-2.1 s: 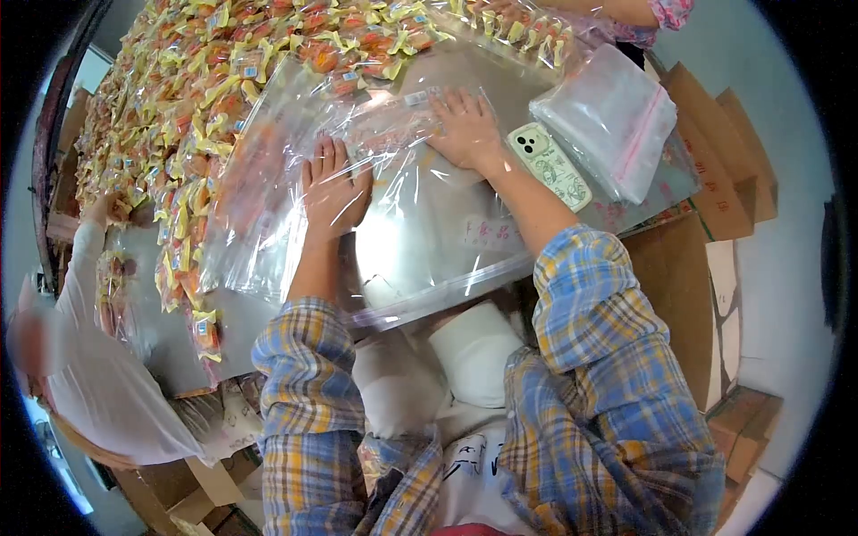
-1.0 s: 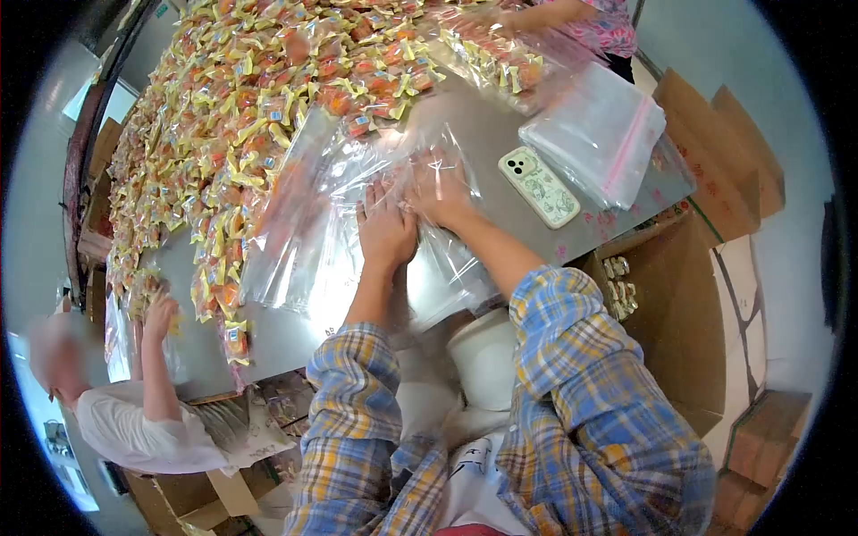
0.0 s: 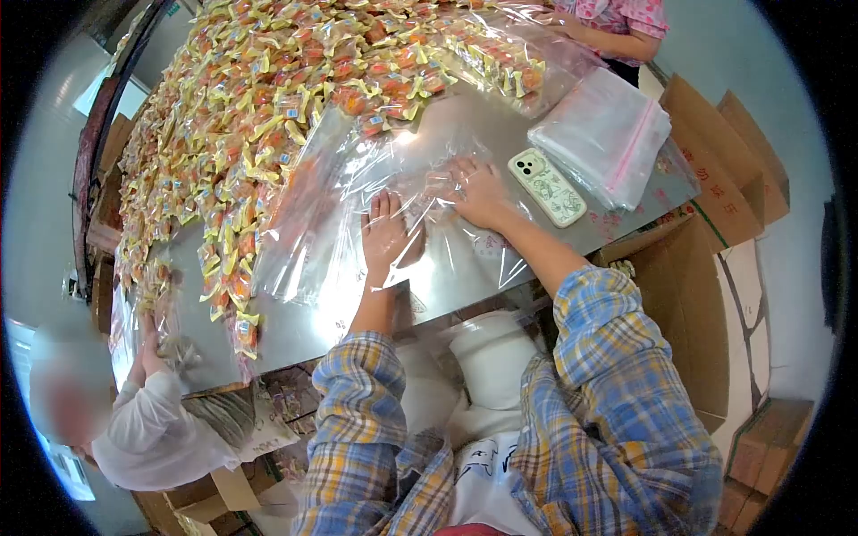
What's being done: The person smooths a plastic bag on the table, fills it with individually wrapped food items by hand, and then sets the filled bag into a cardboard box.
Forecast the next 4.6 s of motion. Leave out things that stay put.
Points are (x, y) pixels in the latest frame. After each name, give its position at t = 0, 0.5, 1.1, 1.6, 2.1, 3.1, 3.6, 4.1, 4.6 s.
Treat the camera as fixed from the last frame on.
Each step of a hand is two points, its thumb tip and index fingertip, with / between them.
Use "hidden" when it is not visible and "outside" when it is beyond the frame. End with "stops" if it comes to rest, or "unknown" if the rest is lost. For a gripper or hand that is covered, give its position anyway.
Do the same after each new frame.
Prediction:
clear printed plastic bag: (436, 225) (438, 217) (432, 208) (434, 209) (435, 220) (439, 242) (445, 236) (446, 232) (430, 227)
left hand: (420, 221)/(391, 195) (410, 206)/(382, 184) (416, 185)/(387, 169) (426, 188)/(404, 170) (427, 203)/(410, 186) (431, 237)/(411, 208) (413, 228)/(386, 203) (400, 216)/(374, 193) (415, 209)/(384, 187)
right hand: (444, 195)/(449, 162) (446, 179)/(454, 150) (436, 163)/(448, 137) (429, 178)/(433, 147) (430, 187)/(436, 164) (439, 214)/(437, 187) (457, 201)/(462, 165) (454, 191)/(461, 155) (425, 189)/(433, 160)

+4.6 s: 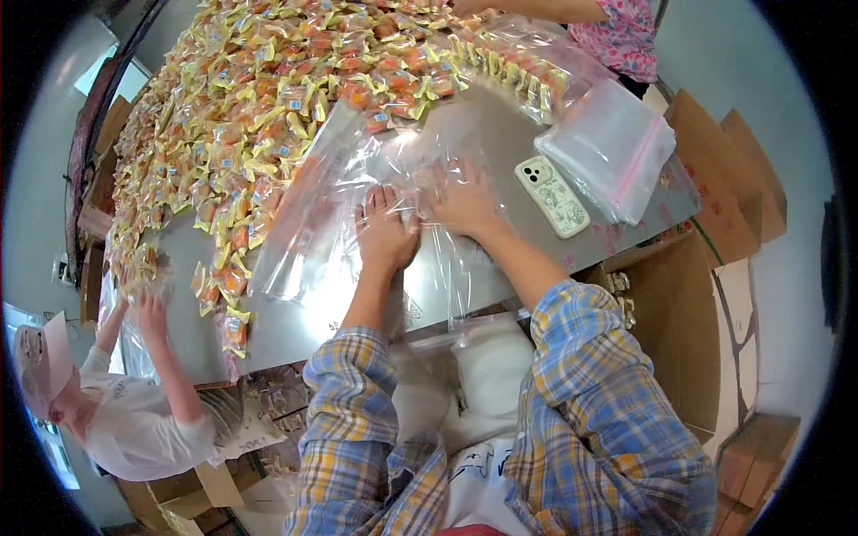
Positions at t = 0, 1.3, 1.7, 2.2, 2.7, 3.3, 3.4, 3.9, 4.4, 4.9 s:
clear printed plastic bag: (432, 230) (438, 256) (435, 259) (443, 260) (476, 276) (437, 248) (444, 243) (435, 235) (413, 236) (418, 235)
left hand: (417, 212)/(387, 187) (422, 251)/(389, 219) (419, 255)/(388, 220) (430, 249)/(424, 232) (472, 288)/(465, 281) (345, 270)/(339, 288) (358, 282)/(353, 286) (363, 268)/(361, 289) (367, 265)/(361, 289) (373, 265)/(362, 284)
right hand: (429, 192)/(439, 162) (445, 228)/(451, 192) (441, 236)/(449, 191) (445, 237)/(430, 213) (477, 311)/(469, 290) (441, 383)/(423, 380) (433, 313)/(416, 305) (406, 150)/(416, 104) (369, 133)/(358, 71) (378, 111)/(352, 69)

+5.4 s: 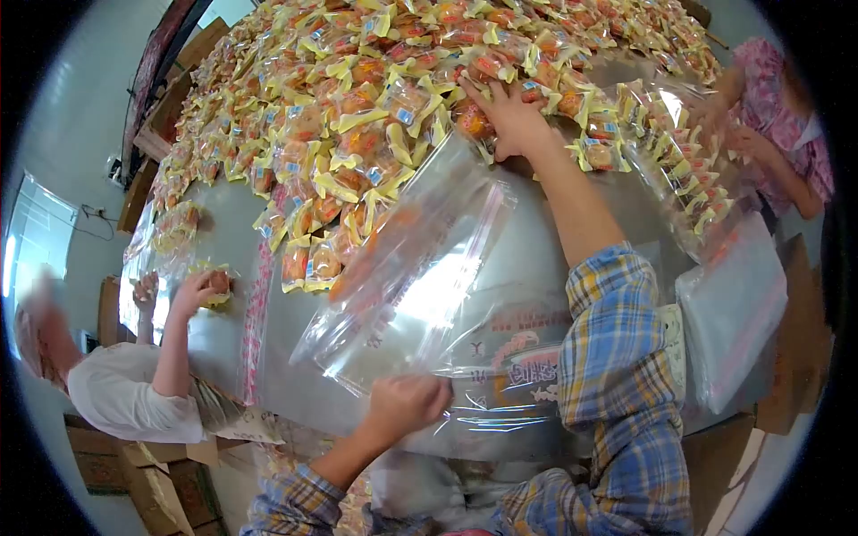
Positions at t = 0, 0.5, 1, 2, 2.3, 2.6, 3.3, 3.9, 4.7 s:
clear printed plastic bag: (512, 362) (504, 365) (500, 356) (509, 343) (538, 352) (541, 353) (555, 375) (575, 367) (575, 367)
handful of yellow wrapped cakes: hidden hidden (461, 102) (460, 89) (494, 35) (625, 264) (706, 450) (682, 516) (672, 525)
single yellow wrapped cake: hidden hidden hidden hidden hidden (557, 281) (557, 281) (546, 262) (537, 216)
left hand: (445, 382)/(427, 397) (447, 381)/(428, 396) (446, 379)/(427, 393) (449, 377)/(431, 393) (446, 379)/(432, 393) (446, 382)/(427, 395) (457, 382)/(429, 403) (546, 287)/(541, 248) (544, 244)/(531, 205)
right hand: (505, 152)/(460, 79) (461, 128)/(460, 66) (465, 109)/(464, 84) (477, 98)/(467, 60) (497, 59)/(497, 8) (610, 270)/(622, 228) (724, 445)/(716, 405) (699, 515)/(699, 482) (680, 530)/(702, 495)

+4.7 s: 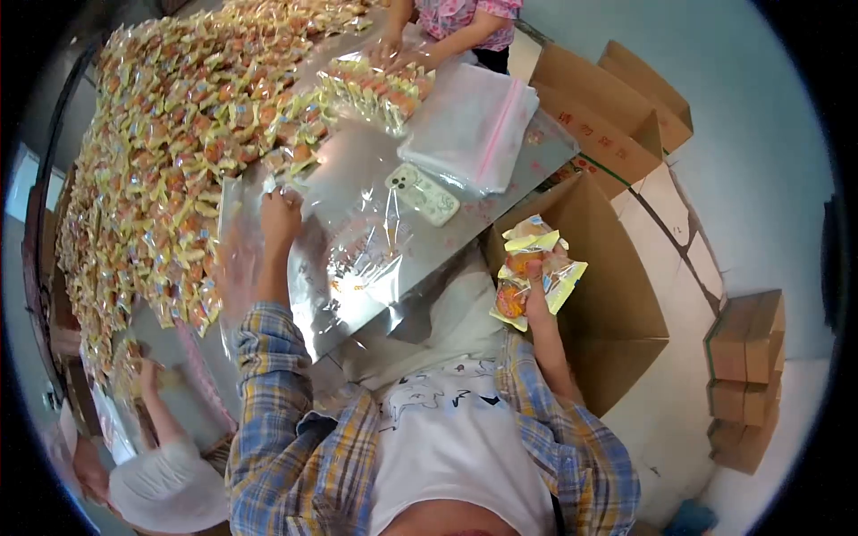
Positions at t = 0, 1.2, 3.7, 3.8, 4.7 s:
handful of yellow wrapped cakes: (534, 272) (333, 236) hidden (318, 243) (314, 249)
single yellow wrapped cake: (280, 190) (187, 243) hidden hidden (326, 283)
left hand: (295, 200)/(279, 188) (255, 283)/(219, 271) unknown
right hand: (533, 265)/(544, 238) (337, 254)/(325, 224) unknown

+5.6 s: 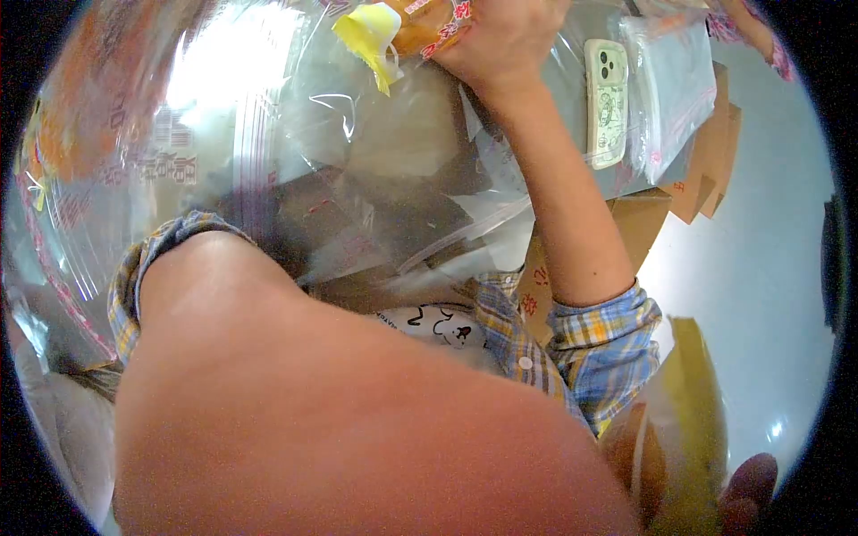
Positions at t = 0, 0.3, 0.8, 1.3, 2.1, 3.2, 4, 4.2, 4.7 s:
clear printed plastic bag: (382, 154) (382, 154) (382, 154) (382, 154) (382, 154) (382, 154) (382, 154) (382, 154) (491, 59)
handful of yellow wrapped cakes: (405, 29) (408, 30) (407, 27) (413, 21) outside outside (544, 54) (597, 88) (579, 86)
single yellow wrapped cake: (664, 435) (665, 436) (662, 437) (679, 447) (718, 350) hidden (321, 261) (274, 248) (254, 293)
clear plastic bags with orange label: (147, 100) (147, 100) (147, 100) (147, 100) (147, 100) (226, 22) (238, 26) (237, 13) (250, 50)
left hand: (558, 530)/outside (553, 535)/outside outside outside (674, 349)/(659, 289) (418, 146)/(358, 122) (341, 261)/(282, 222) (297, 253)/(258, 231) (470, 259)/(483, 226)
right hand: (375, 8)/outside (377, 8)/outside (372, 7)/outside outside (406, 1)/outside outside (510, 86)/(589, 30) (560, 106)/(641, 72) (551, 69)/(636, 64)

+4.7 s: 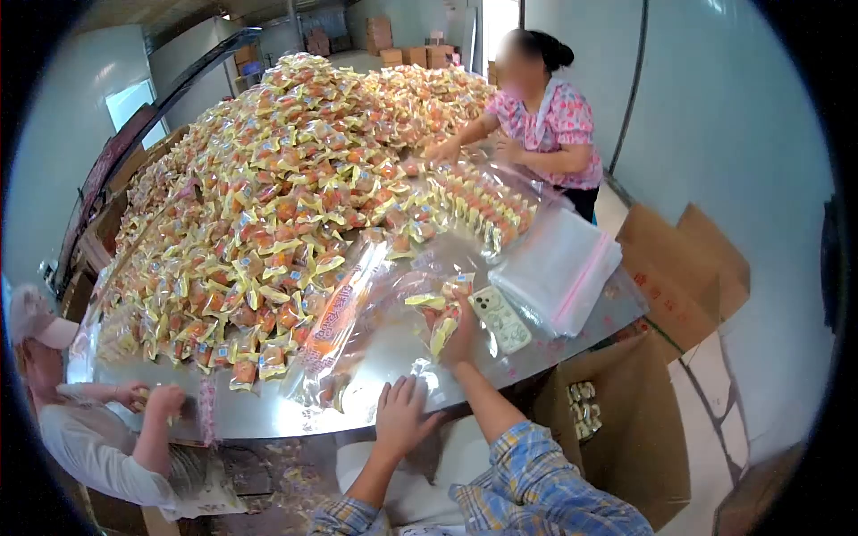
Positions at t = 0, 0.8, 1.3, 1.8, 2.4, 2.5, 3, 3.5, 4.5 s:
clear printed plastic bag: (422, 328) (419, 330) (423, 337) (428, 344) (438, 355) (440, 356) (443, 358) (448, 362) (514, 360)
handful of yellow wrapped cakes: (442, 315) (519, 413) (501, 417) (530, 418) (534, 417) (536, 417) (515, 433) (450, 428) (505, 330)
left hand: (438, 416)/(424, 383) (407, 402)/(398, 391) (400, 406)/(393, 390) (416, 433)/(414, 398) (402, 431)/(403, 404) (405, 430)/(402, 405) (410, 410)/(415, 393) (406, 406)/(408, 391) (489, 476)/(488, 464)
right hand: (431, 316)/(452, 290) (505, 412)/(524, 389) (486, 421)/(518, 387) (510, 424)/(530, 401) (524, 415)/(543, 392) (526, 415)/(544, 393) (518, 448)/(512, 403) (466, 443)/(435, 419) (494, 356)/(514, 311)

